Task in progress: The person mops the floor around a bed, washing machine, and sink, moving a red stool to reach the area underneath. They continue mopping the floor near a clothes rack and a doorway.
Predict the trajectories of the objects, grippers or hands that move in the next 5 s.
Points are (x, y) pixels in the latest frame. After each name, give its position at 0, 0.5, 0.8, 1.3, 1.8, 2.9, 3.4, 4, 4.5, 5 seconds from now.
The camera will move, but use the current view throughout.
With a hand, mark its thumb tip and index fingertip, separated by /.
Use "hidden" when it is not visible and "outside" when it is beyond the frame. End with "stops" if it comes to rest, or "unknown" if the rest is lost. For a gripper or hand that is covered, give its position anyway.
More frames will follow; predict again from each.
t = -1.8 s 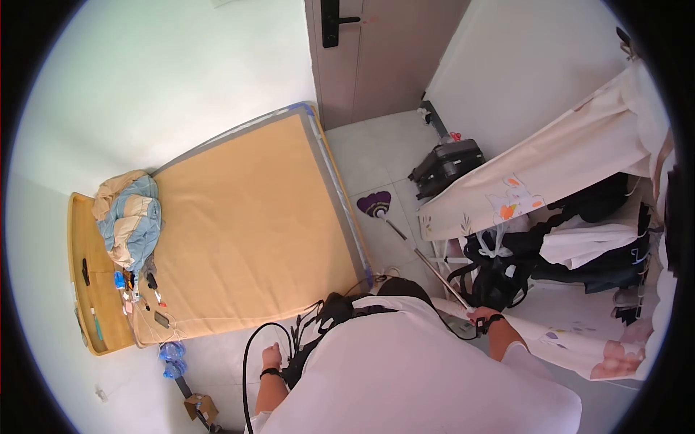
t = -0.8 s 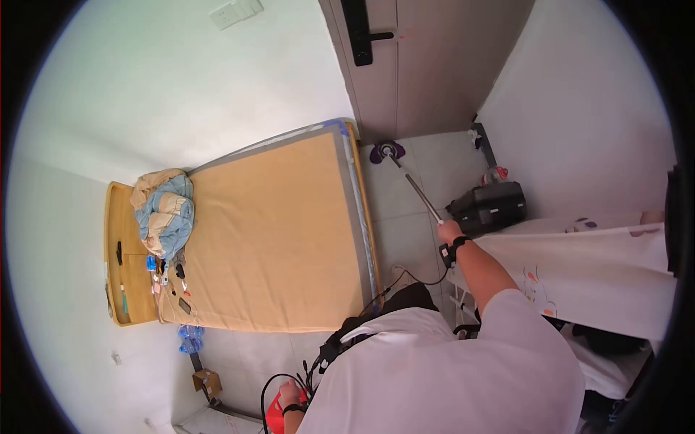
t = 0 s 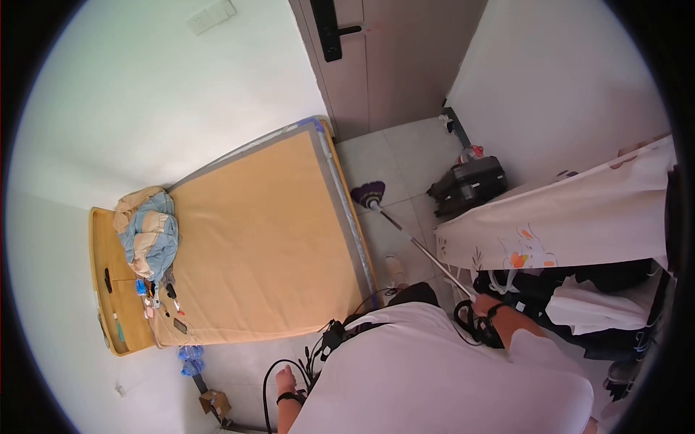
purple mop with metal handle: (412, 238) (404, 230) (384, 183) (375, 184) (409, 246) (419, 191) (402, 158) (429, 237) (427, 232) (399, 161)
left hand: (291, 367)/(293, 373) (294, 364)/(296, 370) (298, 371)/(302, 380) (314, 391)/(313, 391) (289, 359)/(295, 367) (300, 370)/(300, 377) (318, 393)/(318, 395) (301, 366)/(303, 373) (299, 361)/(302, 368) (309, 370)/(315, 378)
right hand: (475, 304)/(477, 305) (458, 297)/(463, 295) (435, 229)/(441, 237) (426, 233)/(428, 233) (479, 300)/(485, 301) (456, 248)/(457, 253) (441, 207)/(441, 205) (477, 329)/(481, 335) (476, 322)/(477, 317) (445, 212)/(444, 210)

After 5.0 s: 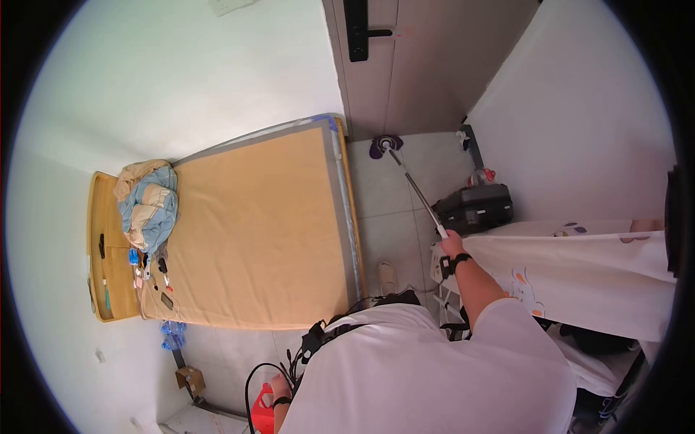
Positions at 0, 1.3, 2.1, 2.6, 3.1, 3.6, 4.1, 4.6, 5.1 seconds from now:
purple mop with metal handle: (408, 177) (414, 236) (392, 202) (414, 264) (403, 232) (372, 182) (390, 243) (390, 272) (394, 235)
left hand: (285, 370)/(289, 378) (278, 365)/(280, 371) (288, 379)/(290, 383) (274, 365)/(278, 372) (278, 374)/(282, 379) (283, 382)/(285, 387) (280, 376)/(280, 377) (274, 359)/(275, 365) (271, 355)/(273, 363)
right hand: (445, 238)/(444, 234) (451, 325)/(451, 323) (433, 273)/(434, 268) (479, 344)/(481, 341) (453, 314)/(453, 312) (405, 227)/(409, 227) (444, 310)/(446, 310) (434, 333)/(436, 337) (430, 286)/(429, 290)

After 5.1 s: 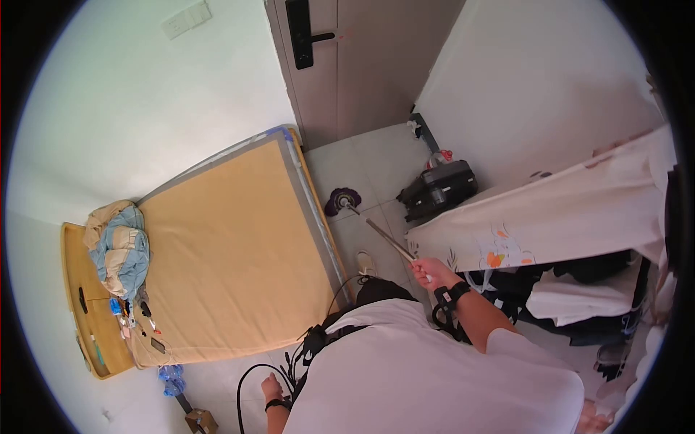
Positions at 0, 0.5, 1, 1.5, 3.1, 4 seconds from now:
purple mop with metal handle: (369, 222) (384, 143) (403, 139) (420, 135) (405, 233) (396, 181)
left hand: (275, 373)/(279, 381) (286, 360)/(289, 372) (286, 349)/(293, 362) (272, 356)/(276, 367) (264, 359)/(266, 369) (269, 370)/(270, 379)
right hand: (415, 264)/(416, 267) (407, 178)/(408, 179) (428, 181)/(429, 184) (426, 163)/(426, 166) (433, 311)/(438, 314) (421, 261)/(424, 258)

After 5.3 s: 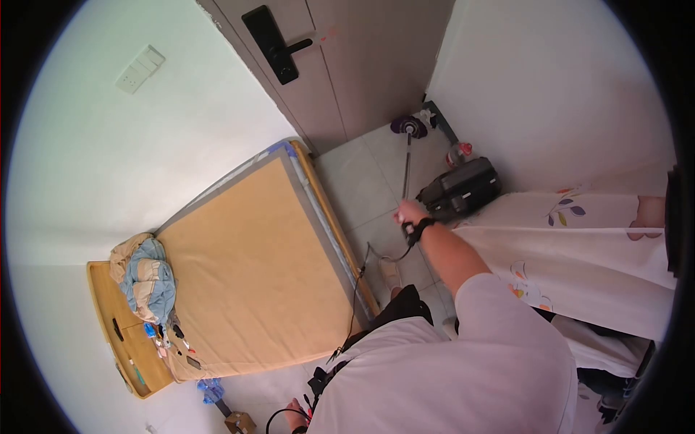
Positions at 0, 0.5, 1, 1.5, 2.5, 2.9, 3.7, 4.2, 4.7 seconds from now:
purple mop with metal handle: (407, 165) (377, 218) (411, 158) (394, 193) (425, 166) (414, 203) (417, 285) (430, 295) (422, 329)
left hand: (297, 398)/(304, 407) (280, 390)/(287, 399) (289, 385)/(294, 395) (284, 383)/(288, 393) (288, 384)/(293, 392) (289, 385)/(295, 393) (296, 399)/(302, 403) (304, 413)/(306, 415) (278, 390)/(280, 393)
right hand: (399, 217)/(399, 219) (329, 283)/(327, 287) (387, 196)/(387, 195) (348, 264)/(346, 267) (403, 204)/(401, 208) (400, 262)/(399, 263) (456, 337)/(456, 325) (463, 350)/(464, 335) (461, 382)/(463, 369)

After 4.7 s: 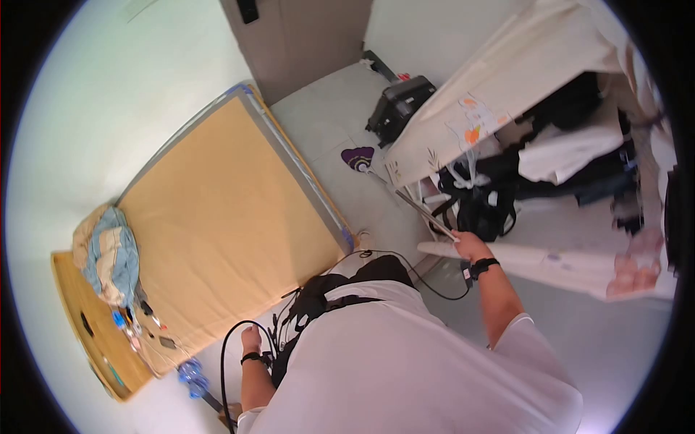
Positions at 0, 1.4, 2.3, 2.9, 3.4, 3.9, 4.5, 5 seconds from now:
purple mop with metal handle: (396, 191) (361, 353) (313, 381) (296, 405) (255, 417) (227, 420) (227, 418) (279, 418)
left hand: (255, 323)/(259, 331) (223, 329)/(216, 331) (207, 329)/(202, 330) (200, 391)/(198, 390) (195, 398)/(195, 398) (194, 411)/(195, 411) outside (214, 425)/(217, 427)
right hand: (458, 243)/(455, 230) (346, 407)/(354, 399) (295, 429)/(306, 419) outside outside outside (266, 430)/(269, 431) outside

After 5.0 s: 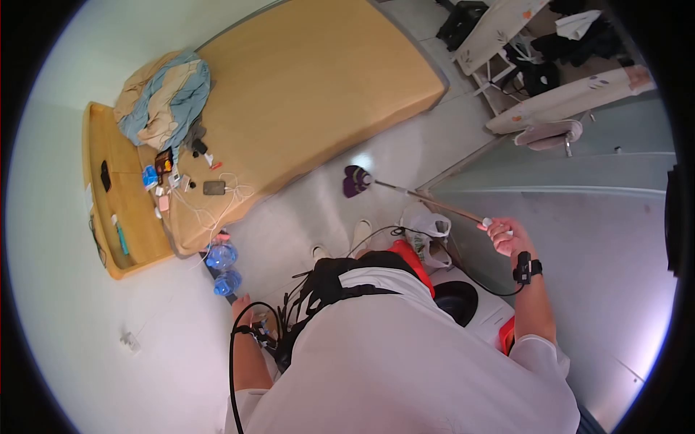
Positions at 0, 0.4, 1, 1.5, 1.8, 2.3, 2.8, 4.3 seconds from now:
purple mop with metal handle: (408, 192) (464, 170) (387, 214) (279, 274) (250, 289) (297, 254) (411, 199) (227, 306)
left hand: (247, 296)/(250, 303) (241, 293)/(242, 299) (241, 324)/(246, 331) (238, 334)/(245, 340) (241, 344)/(248, 351) (242, 334)/(248, 340) (240, 317)/(245, 322) (275, 369)/(284, 370)
right hand: (498, 220)/(482, 225) (475, 199)/(476, 201) (390, 261)/(391, 263) (310, 306)/(314, 307) (295, 310)/(296, 311) (393, 253)/(380, 261) (475, 213)/(467, 218) (263, 306)/(261, 304)

